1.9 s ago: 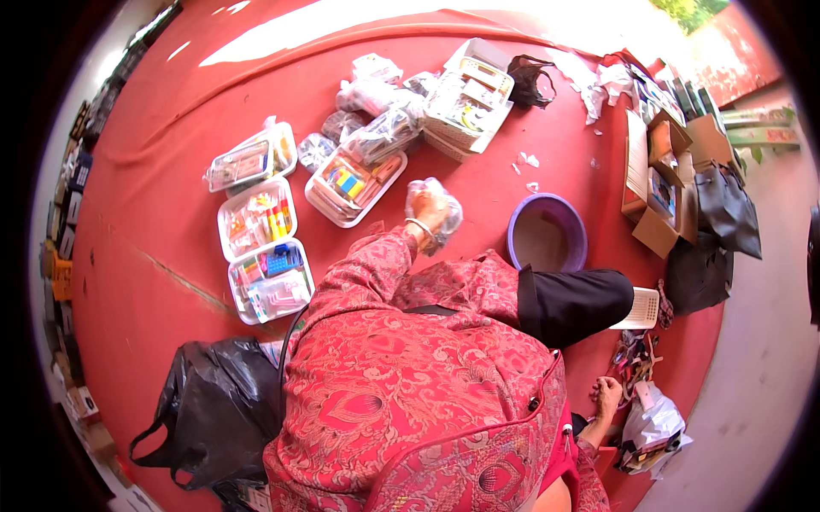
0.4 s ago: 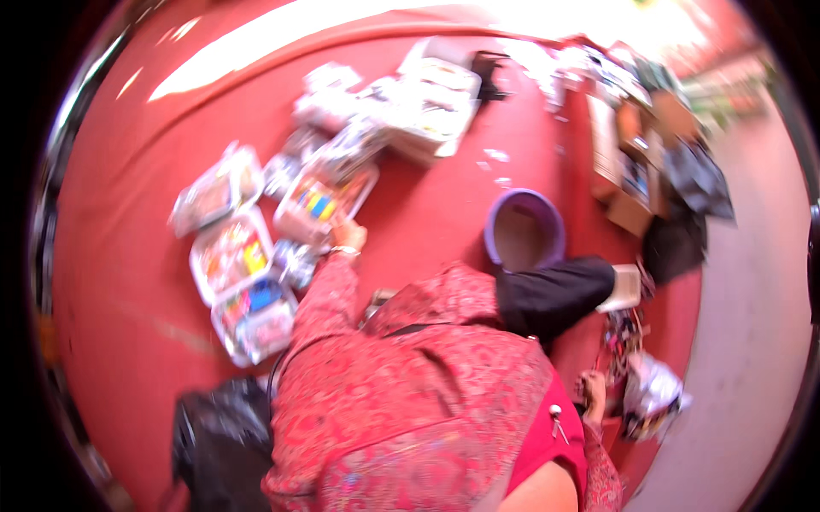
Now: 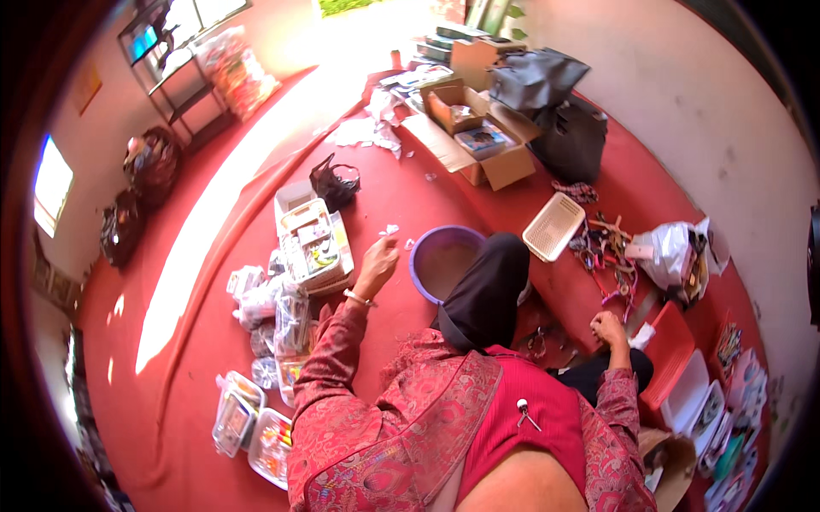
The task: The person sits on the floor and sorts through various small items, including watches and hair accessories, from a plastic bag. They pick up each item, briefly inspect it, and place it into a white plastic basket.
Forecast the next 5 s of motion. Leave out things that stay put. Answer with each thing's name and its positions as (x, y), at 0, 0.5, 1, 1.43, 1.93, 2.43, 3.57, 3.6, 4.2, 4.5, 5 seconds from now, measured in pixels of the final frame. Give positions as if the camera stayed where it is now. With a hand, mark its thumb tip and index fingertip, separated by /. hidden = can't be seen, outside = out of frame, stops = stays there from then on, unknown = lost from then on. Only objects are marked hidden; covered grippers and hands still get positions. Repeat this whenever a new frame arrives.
left hand: (396, 249)/(396, 239) (589, 238)/(582, 236) (625, 266)/(633, 277) (626, 283)/(624, 292) (608, 279)/(613, 276) (595, 325)/(594, 321) (555, 314)/(555, 314) (555, 313)/(554, 313) (561, 321)/(561, 317) (544, 316)/(552, 312) (557, 322)/(557, 320)
right hand: (593, 323)/(593, 327) (591, 338)/(593, 339) (611, 280)/(617, 267) (602, 318)/(601, 325) (660, 332)/(654, 336) (669, 274)/(662, 283) (542, 419)/(537, 420) (545, 418)/(540, 419) (557, 417)/(558, 417) (558, 416)/(555, 417) (551, 401)/(559, 405)

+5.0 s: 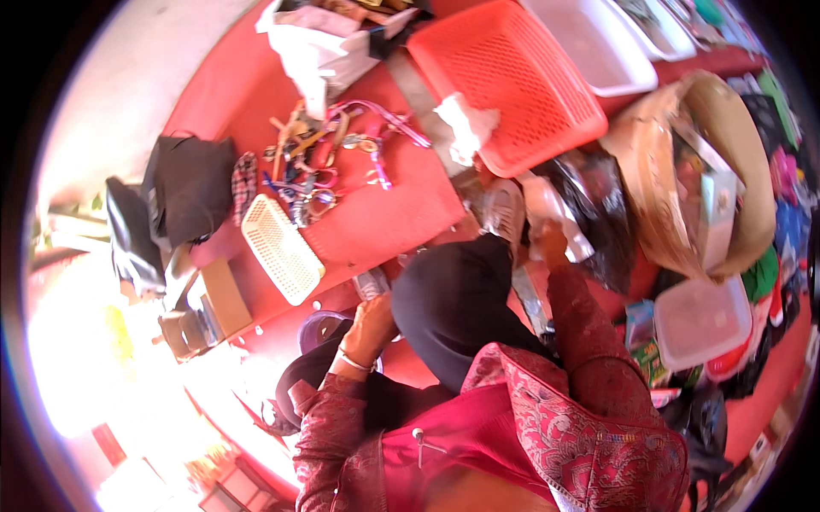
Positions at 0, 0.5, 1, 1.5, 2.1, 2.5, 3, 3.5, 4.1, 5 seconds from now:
translucent white plastic bag: (553, 218) (556, 213) (572, 219) (613, 238) (526, 235) (370, 322) (330, 288) (252, 258) (226, 290) (265, 265)
small clear bluish plastic bag: hidden hidden hidden hidden (493, 196) (475, 295) (454, 287) (438, 280) (498, 210) (584, 221)
left hand: (404, 311)/(401, 306) (404, 307)/(403, 304) (400, 293)/(396, 291) (397, 282)/(392, 276) (407, 250)/(430, 227) (311, 297)/(385, 224) (333, 213)/(357, 192) (255, 229)/(259, 209) (209, 281)/(211, 265) (237, 263)/(246, 246)
right hand: (536, 229)/(545, 219) (574, 224)/(577, 225) (599, 223)/(598, 226) (648, 200)/(639, 199) (697, 127)/(587, 78) (424, 196)/(390, 184) (429, 292)/(360, 226) (489, 131)/(483, 132) (512, 216)/(514, 211) (591, 271)/(592, 258)

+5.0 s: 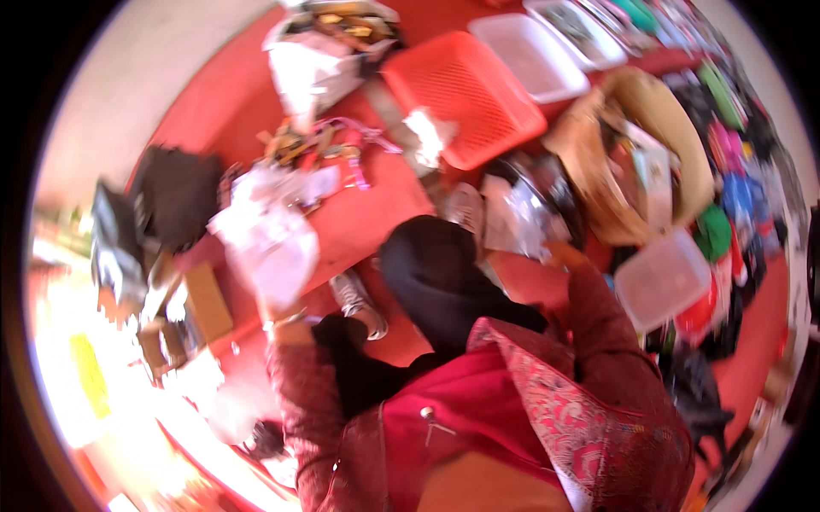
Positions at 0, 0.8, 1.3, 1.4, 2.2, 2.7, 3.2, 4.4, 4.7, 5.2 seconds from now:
translucent white plastic bag: (269, 233) (274, 232) (284, 242) (285, 236) (310, 231) (303, 235) (284, 224) (286, 236) (297, 241) (306, 250)
left hand: (239, 239)/(251, 220) (244, 300)/(248, 223) (241, 241)/(240, 232) (244, 240)/(240, 224) (276, 236)/(276, 214) (264, 234)/(274, 220) (257, 229)/(258, 214) (268, 244)/(265, 221) (276, 242)/(277, 223) (293, 252)/(304, 234)
right hand: (542, 256)/(541, 245) (266, 179)/(265, 163) (277, 147)/(283, 141) (306, 105)/(314, 106) (309, 113)/(324, 127) (272, 177)/(287, 193) (287, 167)/(309, 174) (305, 192)/(314, 187) (293, 209)/(306, 198) (264, 223)/(269, 223)

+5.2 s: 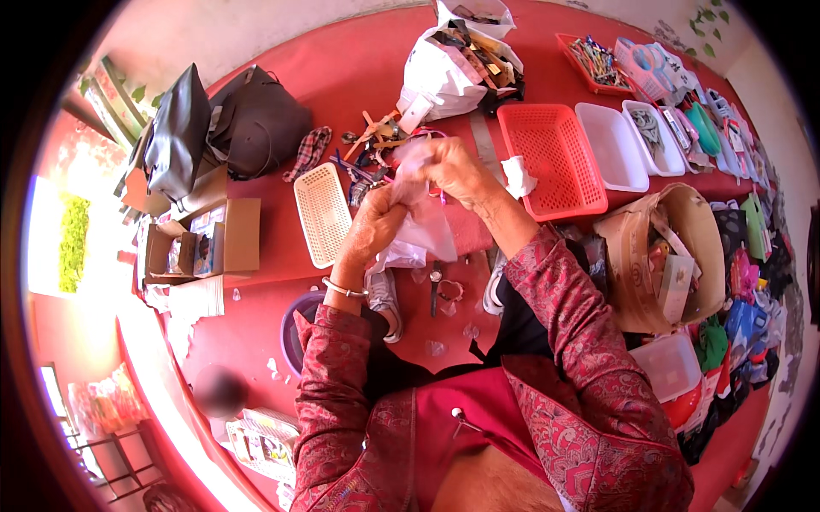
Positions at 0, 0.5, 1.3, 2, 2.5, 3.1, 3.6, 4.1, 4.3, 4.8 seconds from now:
translucent white plastic bag: (420, 215) (399, 202) (472, 157) (416, 189) (406, 187) (404, 176) (401, 234) (470, 167) (433, 152) (433, 151)
left hand: (401, 211)/(420, 202) (378, 197)/(388, 174) (410, 254)/(404, 252) (375, 172)/(400, 170) (345, 171)/(351, 178) (377, 178)/(377, 182) (395, 186)/(374, 162) (317, 155)/(325, 161) (392, 176)/(394, 162) (350, 174)/(381, 177)
right hand: (405, 172)/(404, 175) (480, 105)/(472, 125) (503, 100)/(477, 109) (458, 109)/(431, 129) (437, 138)/(430, 154) (436, 133)/(431, 151) (383, 192)/(396, 200) (508, 99)/(494, 104) (471, 119)/(475, 120) (460, 106)/(455, 130)

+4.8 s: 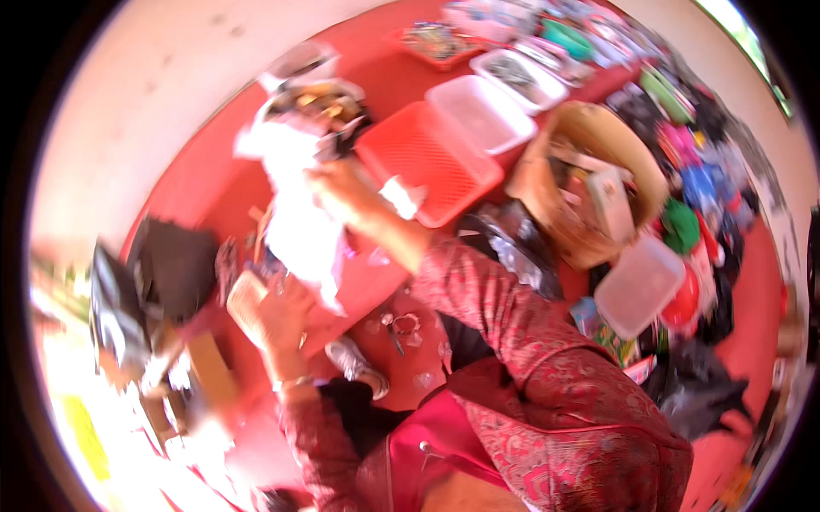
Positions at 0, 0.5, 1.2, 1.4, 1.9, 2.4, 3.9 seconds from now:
translucent white plastic bag: (305, 228) (309, 244) (284, 240) (296, 241) (305, 258) (323, 316) (327, 264)
left hand: (252, 283)/(279, 270) (271, 262)/(273, 253) (260, 273)/(258, 268) (262, 273)/(253, 263) (271, 299)/(229, 258) (281, 329)/(255, 263) (294, 294)/(300, 300)
right hand: (307, 174)/(315, 198) (318, 174)/(328, 181) (330, 206)/(331, 207) (335, 209)/(319, 208) (326, 192)/(320, 194) (291, 280)/(276, 275) (330, 156)/(333, 160)

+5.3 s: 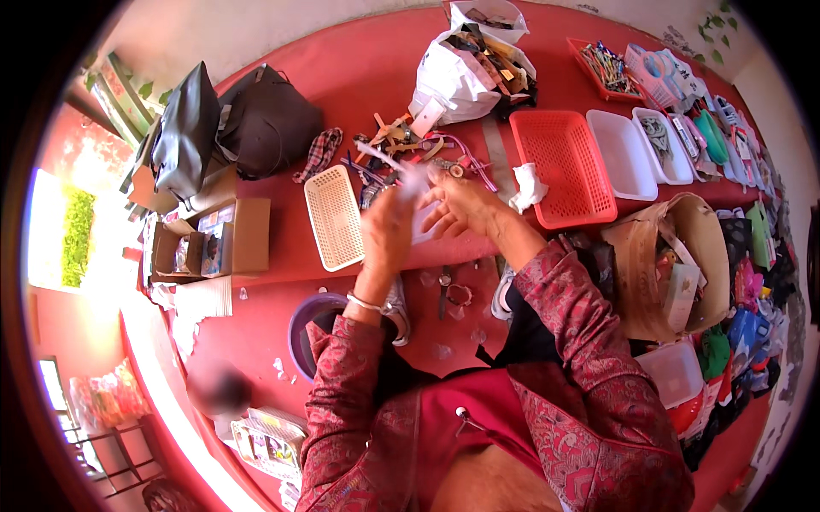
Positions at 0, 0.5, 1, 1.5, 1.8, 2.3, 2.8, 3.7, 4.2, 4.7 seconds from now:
translucent white plastic bag: (416, 198) (439, 182) (426, 178) (406, 204) (414, 194) (422, 204) (423, 209) (429, 201) (420, 190) (414, 168)
left hand: (405, 200)/(405, 197) (458, 266)/(460, 252) (319, 192)/(322, 183) (378, 192)/(383, 190) (353, 182)/(365, 200) (344, 183)/(313, 180) (428, 197)/(428, 206) (385, 184)/(393, 183) (338, 176)/(335, 177) (336, 188)/(331, 184)
right hand: (427, 178)/(430, 210) (466, 155)/(459, 157) (460, 127)/(456, 141) (421, 163)/(417, 162) (450, 139)/(443, 155) (448, 160)/(452, 160) (421, 174)/(424, 178) (450, 161)/(429, 131) (456, 143)/(452, 135) (484, 127)/(476, 112)

